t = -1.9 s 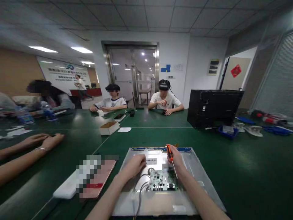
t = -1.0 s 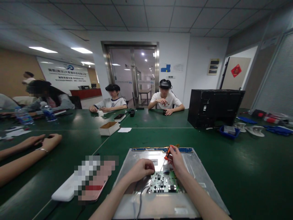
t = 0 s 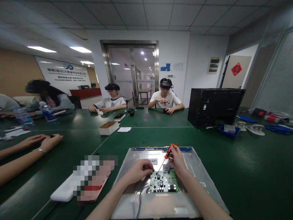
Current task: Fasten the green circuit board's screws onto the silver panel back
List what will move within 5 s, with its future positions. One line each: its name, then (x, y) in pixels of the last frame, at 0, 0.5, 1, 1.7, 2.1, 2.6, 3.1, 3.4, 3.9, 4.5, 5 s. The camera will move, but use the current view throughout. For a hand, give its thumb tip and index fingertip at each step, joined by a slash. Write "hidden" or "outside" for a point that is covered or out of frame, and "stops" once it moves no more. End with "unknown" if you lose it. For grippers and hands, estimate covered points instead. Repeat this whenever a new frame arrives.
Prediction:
orange-handled screwdriver: (167, 155) (167, 154) (166, 152) (159, 151) (157, 154) (154, 153) stops
right hand: (169, 144)/(170, 147) (170, 144)/(170, 146) (170, 143)/(170, 142) (160, 147)/(161, 139) (157, 151)/(158, 142) (154, 154)/(154, 142) stops

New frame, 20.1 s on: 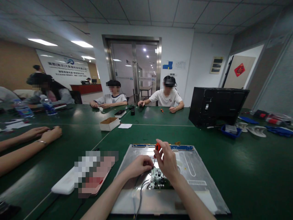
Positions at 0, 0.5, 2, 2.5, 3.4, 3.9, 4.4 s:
right hand: (157, 151)/(156, 141) (158, 151)/(157, 140) (153, 150)/(153, 148) (148, 151)/(155, 153) (151, 151)/(153, 152) (148, 152)/(154, 150) (147, 154)/(153, 151)

